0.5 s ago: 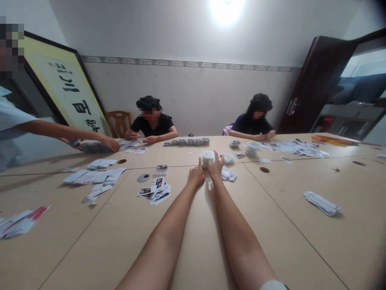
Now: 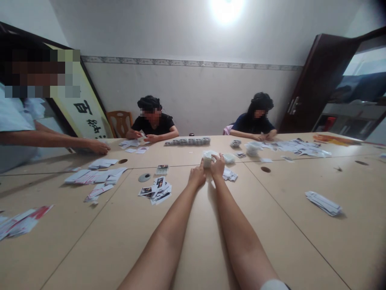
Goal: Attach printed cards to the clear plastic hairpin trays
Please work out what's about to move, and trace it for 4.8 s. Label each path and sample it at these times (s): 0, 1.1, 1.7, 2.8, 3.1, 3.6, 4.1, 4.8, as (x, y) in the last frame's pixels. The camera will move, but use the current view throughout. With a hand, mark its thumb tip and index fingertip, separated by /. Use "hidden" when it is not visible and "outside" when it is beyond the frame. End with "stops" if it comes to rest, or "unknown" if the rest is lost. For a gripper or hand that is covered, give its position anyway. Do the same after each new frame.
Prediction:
clear plastic hairpin tray: (213, 155) (234, 145) (204, 146) (191, 185) stops
left hand: (207, 173)/(204, 168) (211, 175)/(210, 167) (202, 174)/(202, 167) (142, 186)/(146, 168) (147, 186)/(150, 170) (134, 174)/(133, 175) (119, 175)/(116, 175) (98, 179)/(93, 180)
right hand: (210, 156)/(213, 153) (234, 145)/(237, 145) (209, 140)/(209, 142) (155, 181)/(156, 181) (153, 182)/(153, 183) (185, 150)/(184, 151) (210, 138)/(212, 136) (134, 176)/(135, 175)

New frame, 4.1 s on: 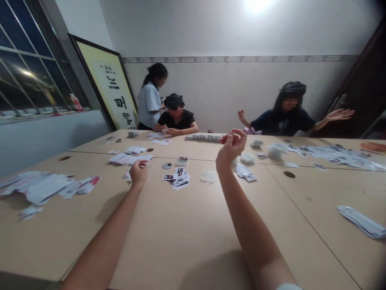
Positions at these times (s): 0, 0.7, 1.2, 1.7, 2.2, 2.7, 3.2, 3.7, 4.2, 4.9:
black printed sticker card: hidden hidden (169, 178) (169, 178) (167, 178) (172, 169) (175, 168) (175, 169) (176, 171) (178, 172)
left hand: (147, 159)/(145, 160) (132, 161)/(128, 161) (147, 161)/(144, 159) (171, 173)/(168, 170) (165, 166)/(163, 165) (170, 165)/(169, 164) (173, 166)/(172, 164) (173, 167)/(173, 165) (174, 168)/(173, 166) (178, 170)/(177, 168)
right hand: (231, 134)/(233, 131) (159, 162)/(160, 161) (166, 161)/(167, 158) (177, 173)/(179, 169) (178, 171)/(179, 168) (175, 171)/(176, 169) (177, 171)/(178, 168) (178, 169)/(180, 167) (181, 167)/(183, 166) (185, 165)/(186, 165)

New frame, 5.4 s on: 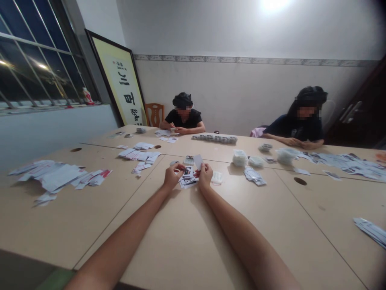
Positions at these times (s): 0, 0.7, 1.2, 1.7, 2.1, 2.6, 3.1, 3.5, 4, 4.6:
black printed sticker card: (184, 169) (123, 164) (135, 163) (151, 162) (168, 163) (203, 177) (209, 183) stops
white backing paper: (198, 161) (188, 144) (218, 167) (275, 177) stops
left hand: (185, 166)/(184, 165) (126, 158)/(120, 159) (136, 156)/(130, 156) (159, 161)/(150, 160) (172, 163)/(168, 161) (204, 178)/(202, 176) (209, 183)/(209, 181) (205, 179)/(206, 179) (204, 179)/(204, 179) (204, 180)/(204, 175)
right hand: (199, 163)/(199, 163) (193, 147)/(188, 151) (222, 167)/(223, 167) (282, 170)/(288, 169) (279, 168)/(284, 167) (208, 180)/(211, 174) (213, 180)/(212, 180) stops

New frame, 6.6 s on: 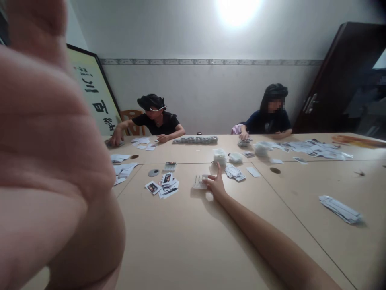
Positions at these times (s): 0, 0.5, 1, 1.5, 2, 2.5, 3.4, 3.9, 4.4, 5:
clear plastic hairpin tray: (201, 182) (197, 179) (192, 139) (187, 150) (192, 151) (200, 155) (191, 146) (188, 144) (194, 143) (193, 141)
black printed sticker card: (217, 162) (215, 161) (234, 98) (228, 99) (241, 94) (235, 101) (216, 125) (210, 137) (214, 142) (208, 146)
right hand: (203, 180)/(215, 165) (200, 179)/(215, 161) (198, 138)/(237, 105) (193, 146)/(234, 108) (203, 145)/(249, 101) (205, 144)/(244, 104) (218, 131)/(220, 122) (199, 142)/(216, 139) (200, 143)/(223, 145) (207, 143)/(215, 137)

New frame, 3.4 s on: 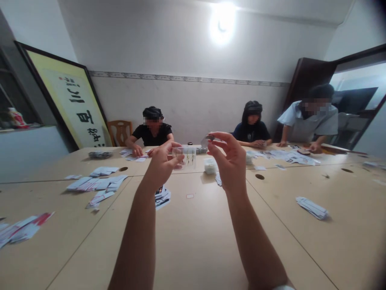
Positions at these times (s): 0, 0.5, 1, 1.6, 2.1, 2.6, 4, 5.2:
clear plastic hairpin tray: (186, 157) (184, 156) (189, 155) (189, 154) (192, 156) (197, 159) (193, 161) (198, 166)
black printed sticker card: (207, 140) (203, 150) (206, 154) (201, 157) (205, 153) (200, 152) (195, 155) (201, 157)
left hand: (190, 154)/(184, 150) (192, 153)/(185, 144) (206, 164)/(196, 155) (198, 159)/(194, 158) (196, 152)/(192, 137) (196, 146)/(195, 144) (187, 146)/(188, 148) (194, 154)/(192, 152)
right hand: (209, 145)/(211, 137) (194, 154)/(208, 151) (195, 155)/(214, 156) (201, 155)/(207, 150) (205, 150)/(210, 153) (202, 150)/(206, 153) (198, 153)/(201, 156) (203, 155)/(206, 156)

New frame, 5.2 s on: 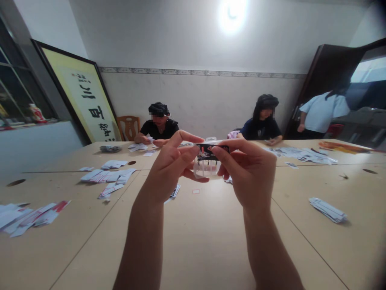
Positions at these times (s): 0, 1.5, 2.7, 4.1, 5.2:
clear plastic hairpin tray: (207, 160) (210, 157) (214, 152) (211, 155) (210, 156)
left hand: (203, 147)/(200, 146) (207, 146)/(206, 147) (207, 148)/(206, 149) (203, 143)/(199, 146) (198, 139)/(196, 144)
right hand: (212, 149)/(215, 150) (214, 144)/(218, 149) (212, 143)/(216, 147) (222, 140)/(228, 149) (221, 139)/(221, 142)

